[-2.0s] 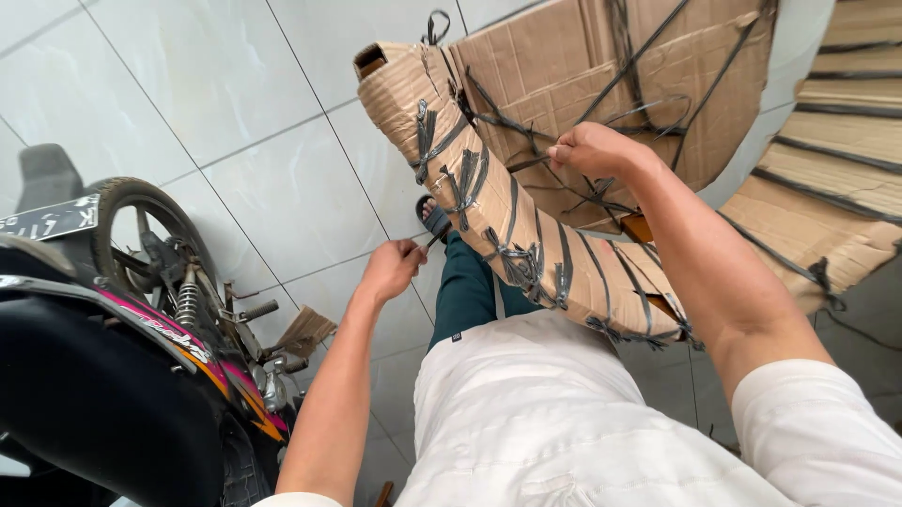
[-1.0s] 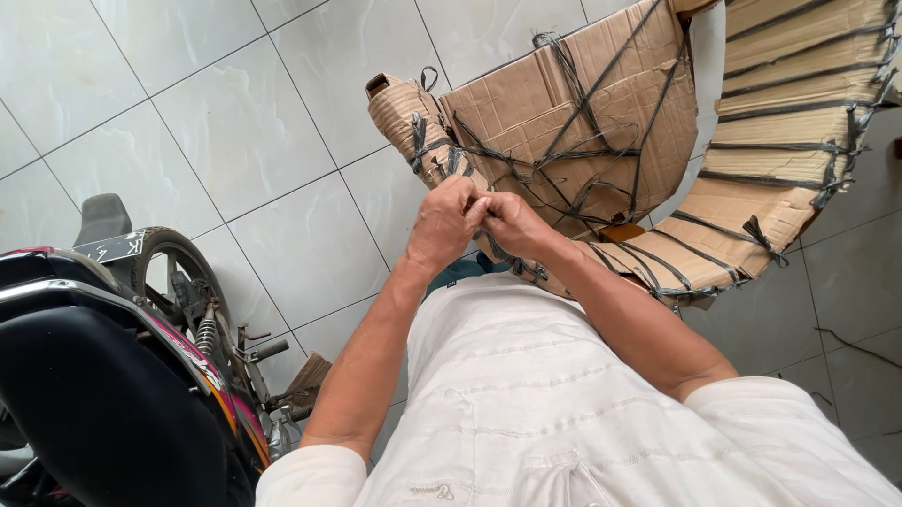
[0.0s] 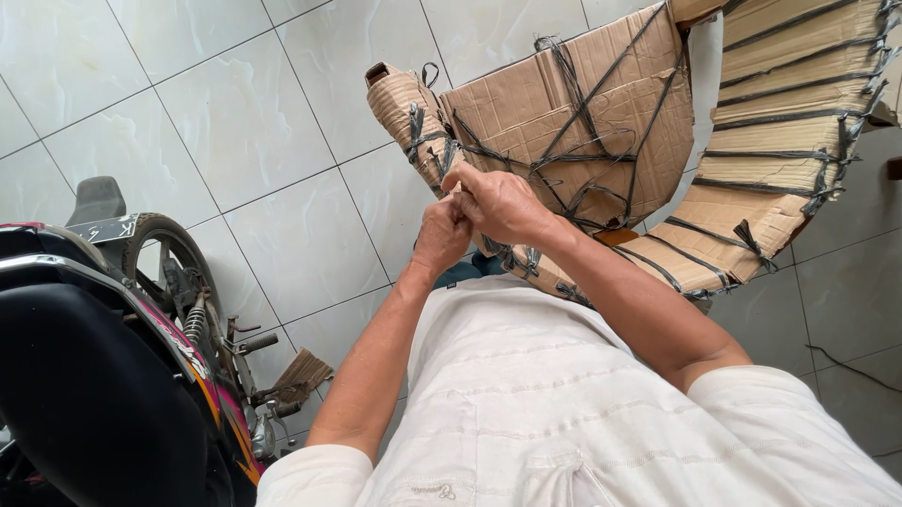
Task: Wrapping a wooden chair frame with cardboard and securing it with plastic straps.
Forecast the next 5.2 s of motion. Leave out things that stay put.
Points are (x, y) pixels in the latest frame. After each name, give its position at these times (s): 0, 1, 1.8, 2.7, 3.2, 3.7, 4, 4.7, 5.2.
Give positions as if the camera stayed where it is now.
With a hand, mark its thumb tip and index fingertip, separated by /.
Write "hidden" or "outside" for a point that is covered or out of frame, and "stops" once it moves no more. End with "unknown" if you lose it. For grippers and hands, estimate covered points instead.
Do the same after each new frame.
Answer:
black plastic strap: (461, 199) (456, 198) (455, 205) (458, 209) (466, 204) (472, 202) (481, 201) (483, 195) (463, 194)
left hand: (469, 204)/(466, 223) (446, 170)/(456, 201) (438, 197)/(438, 196) (446, 215)/(447, 235) (446, 216)/(446, 236) (450, 204)/(455, 221) (465, 185)/(474, 202) (471, 199)/(475, 202) (470, 197)/(472, 202)
right hand: (456, 194)/(448, 182) (462, 206)/(458, 187) (464, 211)/(468, 217) (466, 194)/(474, 204) (510, 156)/(519, 171) (527, 158)/(530, 174) (509, 183)/(515, 195) (500, 138)/(478, 143) (470, 190)/(468, 194)

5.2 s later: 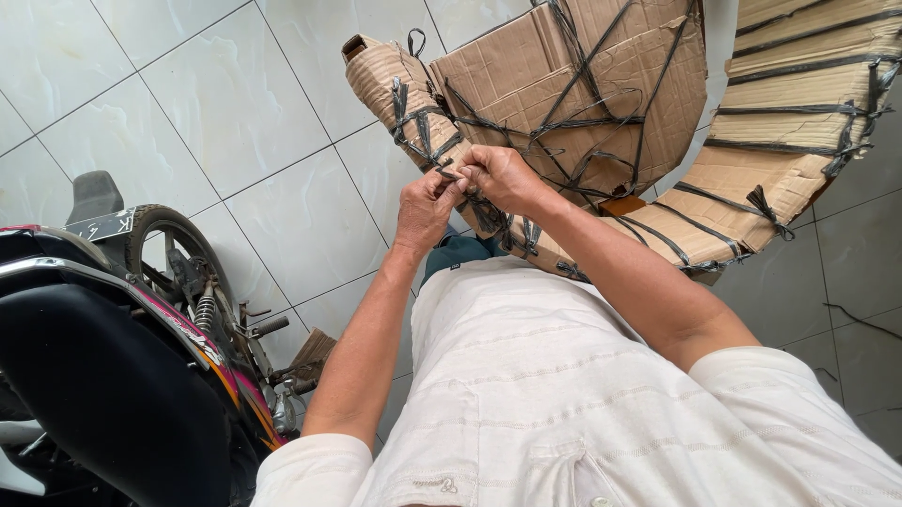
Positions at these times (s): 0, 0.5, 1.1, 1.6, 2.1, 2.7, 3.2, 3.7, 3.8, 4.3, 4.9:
left hand: (460, 178)/(464, 182) (445, 169)/(446, 164) (442, 173)/(441, 157) (451, 187)/(444, 158) (451, 190)/(444, 158) (447, 189)/(443, 162) (446, 183)/(447, 179) (447, 185)/(449, 181) (449, 188)/(451, 182) (453, 188)/(450, 186) (452, 193)/(449, 197)

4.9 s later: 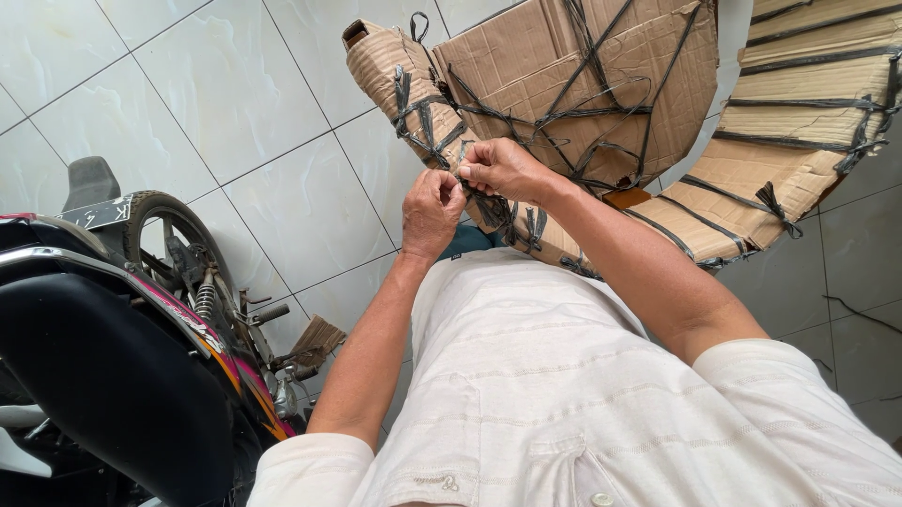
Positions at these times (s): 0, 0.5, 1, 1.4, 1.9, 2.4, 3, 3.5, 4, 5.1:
black plastic strap: (461, 179) (461, 176) (460, 177) (466, 157) stops
black plastic strap: (603, 144) (603, 144) (603, 144) (603, 144) (603, 144) (603, 144) (576, 114) (544, 94) (509, 147) (508, 223)
left hand: (458, 186)/(454, 190) (450, 200)/(448, 203) (455, 189)/(452, 206) (434, 155)/(431, 168) (463, 105)/(458, 94) (453, 97)/(453, 96) (454, 98)/(454, 95) (518, 99)/(523, 87) (433, 74)/(459, 102) (308, 49)/(343, 66)
right hand: (460, 172)/(463, 173) (464, 160)/(470, 166) (465, 161)/(473, 168) (511, 162)/(511, 173) (582, 181)/(577, 181) (535, 180)/(535, 167) (594, 107)/(576, 106) (603, 98)/(573, 100) (564, 160)/(559, 160) (629, 354)/(625, 346)

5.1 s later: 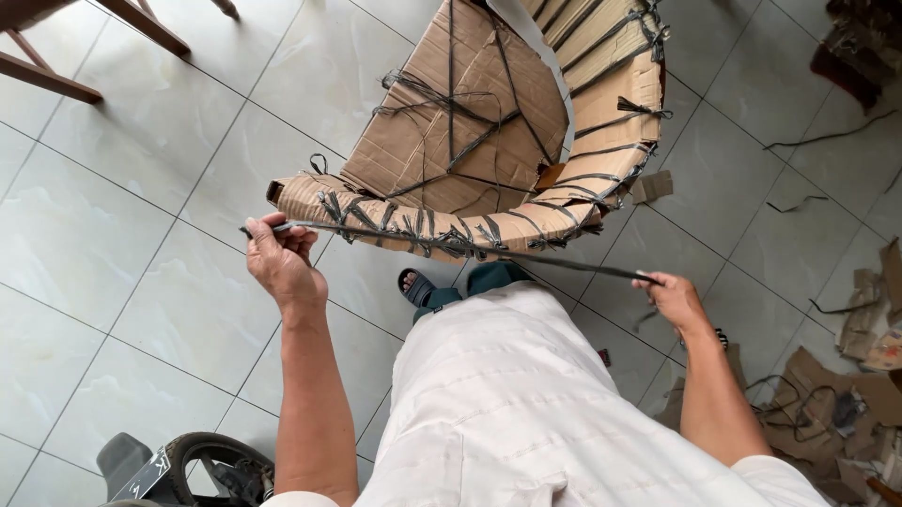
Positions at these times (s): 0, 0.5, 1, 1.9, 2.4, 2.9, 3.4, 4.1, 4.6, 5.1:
black plastic strap: (472, 249) (569, 231) (657, 203) (681, 204) (639, 175) (601, 148) (567, 125) (576, 91) (677, 84) (679, 73)
left hand: (250, 221)/(280, 217) (566, 214)/(571, 213) (613, 164)/(617, 169) (537, 170)/(530, 173) (574, 135)/(567, 144) (552, 122)/(550, 128) (577, 120)/(567, 130) (598, 24)/(606, 35) (693, 63)/(696, 65) (672, 66)/(681, 50)
right hand: (641, 284)/(634, 281) (634, 218)/(614, 191) (739, 215)/(727, 218) (733, 145)/(726, 147) (626, 111)/(615, 113) (587, 120)/(578, 127) (598, 139)/(593, 147) (659, 101)/(662, 116) (705, 76)/(709, 93) (734, 34)/(740, 54)

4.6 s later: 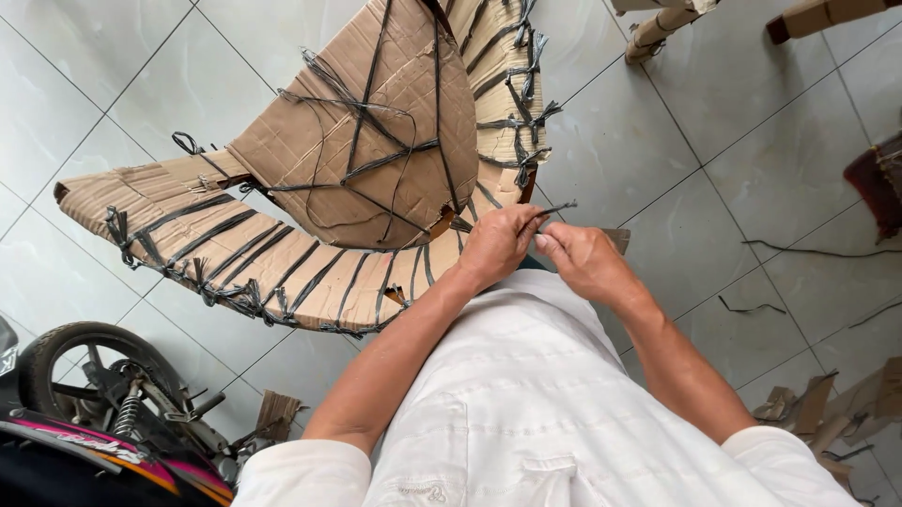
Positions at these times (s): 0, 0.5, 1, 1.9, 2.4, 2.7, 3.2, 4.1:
black plastic strap: (544, 215) (533, 217) (540, 215) (545, 200) (553, 211) (535, 219) (529, 216) (513, 217)
left hand: (538, 216)/(548, 215) (511, 212)/(528, 197) (600, 242)/(613, 221) (527, 214)/(524, 217) (535, 224)/(542, 225) (534, 222)/(534, 228) (520, 203)/(508, 216) (503, 177)/(505, 186)
right hand: (542, 237)/(549, 251) (552, 225)/(556, 246) (514, 226)/(523, 233) (543, 211)/(538, 227) (542, 228)/(544, 240) (534, 225)/(540, 212) (545, 219)/(543, 220) (517, 218)/(513, 219)

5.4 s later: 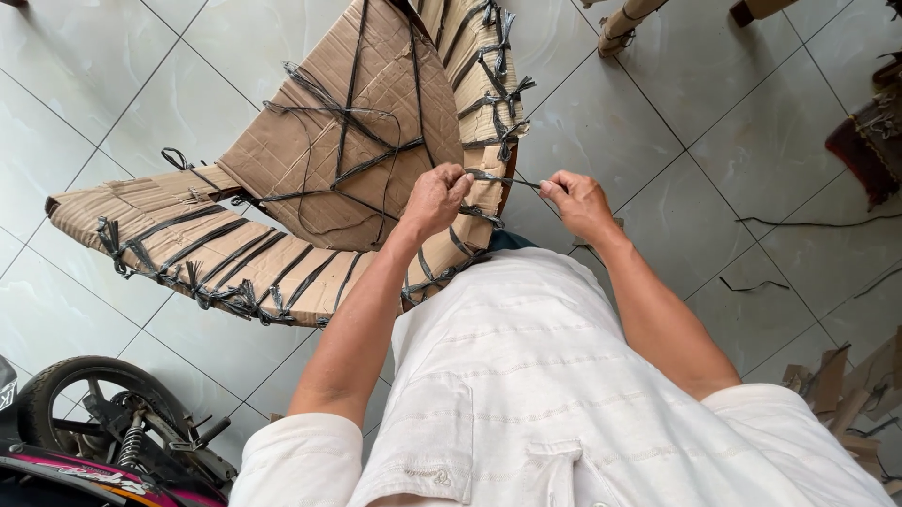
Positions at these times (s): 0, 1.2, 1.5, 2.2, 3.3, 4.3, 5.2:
black plastic strap: (505, 179) (513, 177) (501, 152) (502, 159) (500, 154) (502, 155) (500, 164)
left hand: (472, 180)/(469, 192) (508, 177)/(509, 177) (505, 170)/(507, 174) (505, 172)/(508, 176) (496, 167)/(496, 157) (495, 183)/(490, 155) (492, 180)/(496, 153)
right hand: (545, 186)/(545, 197) (529, 152)/(514, 148) (607, 123)/(596, 118) (511, 168)/(507, 175) (506, 173)/(505, 167) (507, 169)/(503, 164) (503, 178)/(502, 179)

